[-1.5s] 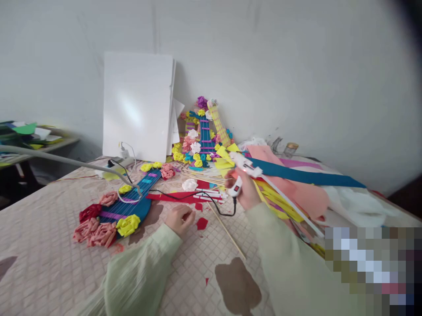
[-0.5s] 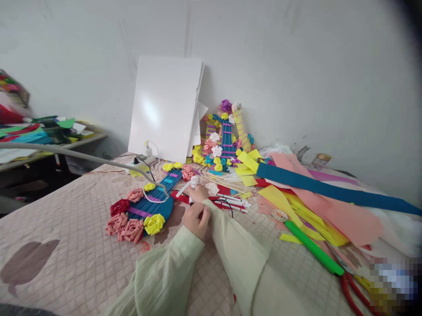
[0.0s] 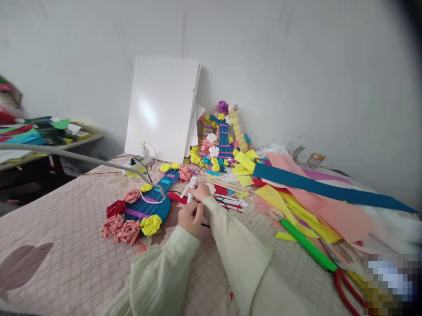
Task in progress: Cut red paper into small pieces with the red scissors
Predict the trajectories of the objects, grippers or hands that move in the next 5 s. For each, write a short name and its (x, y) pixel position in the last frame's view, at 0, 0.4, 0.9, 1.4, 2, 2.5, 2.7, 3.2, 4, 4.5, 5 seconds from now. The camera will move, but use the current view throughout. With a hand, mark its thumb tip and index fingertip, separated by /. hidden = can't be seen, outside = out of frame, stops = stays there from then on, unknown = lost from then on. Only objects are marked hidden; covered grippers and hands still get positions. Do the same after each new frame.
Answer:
long red paper strip: (218, 201) (218, 201) (218, 201) (218, 201) (218, 201) (218, 201) (218, 201) (218, 201) (218, 201) (208, 201) (204, 201)
larger red paper scrap: (223, 233) (223, 233) (223, 233) (221, 234) (249, 220) stops
left hand: (199, 204)/(200, 216) (192, 201)/(191, 194) stops
right hand: (189, 186)/(191, 186) (192, 189)/(197, 194) (234, 224)/(233, 228) (224, 233)/(222, 233) (249, 215)/(247, 208) (216, 214)/(215, 212) (217, 215)/(216, 212) (242, 203)/(243, 203) (221, 207)/(218, 203) (216, 199)/(214, 200) (253, 212)/(252, 214)

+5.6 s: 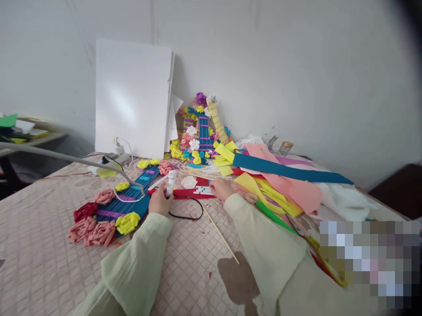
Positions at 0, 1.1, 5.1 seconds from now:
white hot glue gun: (171, 182) (165, 174) (171, 183)
long red paper strip: (186, 193) (195, 180) (239, 222)
left hand: (171, 194)/(166, 183) (169, 185)/(165, 180) (251, 226)/(238, 197)
right hand: (211, 188)/(209, 189) (202, 172)/(201, 174) (233, 217)/(229, 217)

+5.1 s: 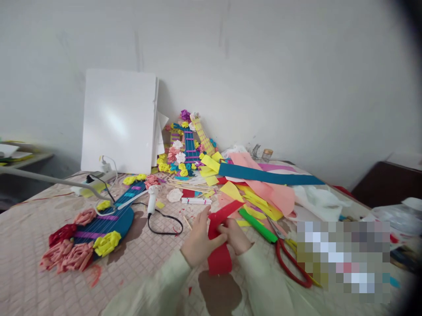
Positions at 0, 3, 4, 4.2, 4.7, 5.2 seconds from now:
long red paper strip: (218, 233) (210, 255) (210, 212) (205, 205) (192, 220) (184, 222)
left hand: (225, 234)/(216, 207) (213, 232)/(213, 239) (178, 210)/(185, 211) (201, 229)/(208, 217) (202, 218)/(206, 221) (194, 214)/(197, 212)
right hand: (213, 228)/(209, 228) (211, 226)/(213, 230) (247, 197)/(251, 205) (238, 201)/(241, 209) (214, 219)/(212, 231) (278, 245)/(276, 233)

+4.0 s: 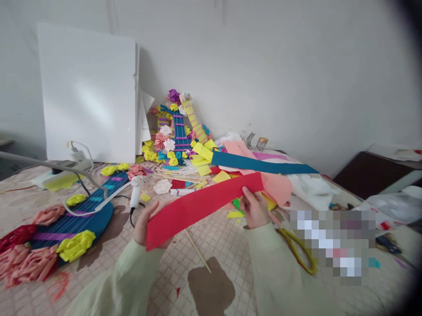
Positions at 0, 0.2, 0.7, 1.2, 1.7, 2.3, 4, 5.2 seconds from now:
long red paper strip: (201, 205) (195, 197) (180, 215) (170, 218) (164, 218) (175, 212) (189, 168) (194, 171)
scissors with red and yellow handles: (282, 232) (282, 232) (282, 232) (275, 233) (284, 236) (244, 212) (207, 206) (211, 208)
left hand: (162, 204)/(171, 205) (190, 224)/(199, 210) (191, 213)/(196, 215) (182, 208)/(185, 205) (172, 203)/(181, 198) (189, 198)/(193, 185) (185, 165)/(187, 153) (192, 172)/(189, 160)
right hand: (242, 187)/(247, 195) (233, 192)/(235, 200) (205, 213)/(203, 225) (271, 235)/(269, 223) (296, 248)/(290, 237) (231, 215)/(238, 205) (197, 219)/(202, 212) (199, 225)/(206, 214)

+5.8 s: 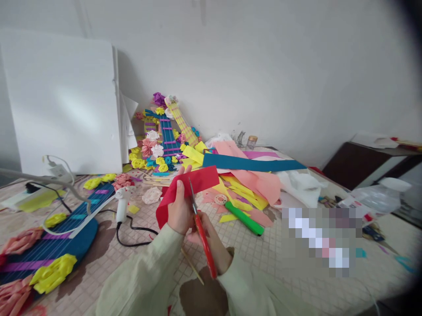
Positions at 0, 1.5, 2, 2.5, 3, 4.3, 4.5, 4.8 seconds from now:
right hand: (187, 235)/(192, 220) (186, 229)/(191, 226) (186, 228)/(193, 226) (186, 229)/(194, 227) (186, 227)/(194, 228) stops

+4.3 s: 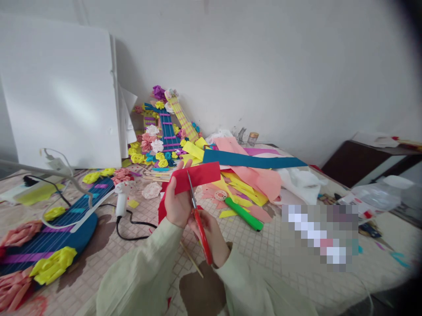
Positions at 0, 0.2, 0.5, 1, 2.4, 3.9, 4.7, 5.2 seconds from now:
long red paper strip: (181, 179) (181, 179) (181, 178) (181, 178) (187, 180) (191, 182) (191, 182) (172, 192)
scissors with red and yellow handles: (196, 211) (196, 211) (196, 211) (196, 211) (202, 210) (205, 208) stops
left hand: (174, 175)/(181, 160) (173, 175)/(181, 161) (173, 175)/(181, 161) (172, 175)/(181, 160) (184, 178)/(188, 161) (193, 182)/(196, 165) (193, 183)/(195, 166) (189, 182)/(194, 169)
right hand: (185, 220)/(191, 222) (185, 220)/(191, 221) (185, 220)/(191, 222) (185, 219)/(192, 223) (188, 217)/(196, 222) (193, 212)/(200, 219) (192, 212)/(199, 221) (203, 206)/(201, 220)

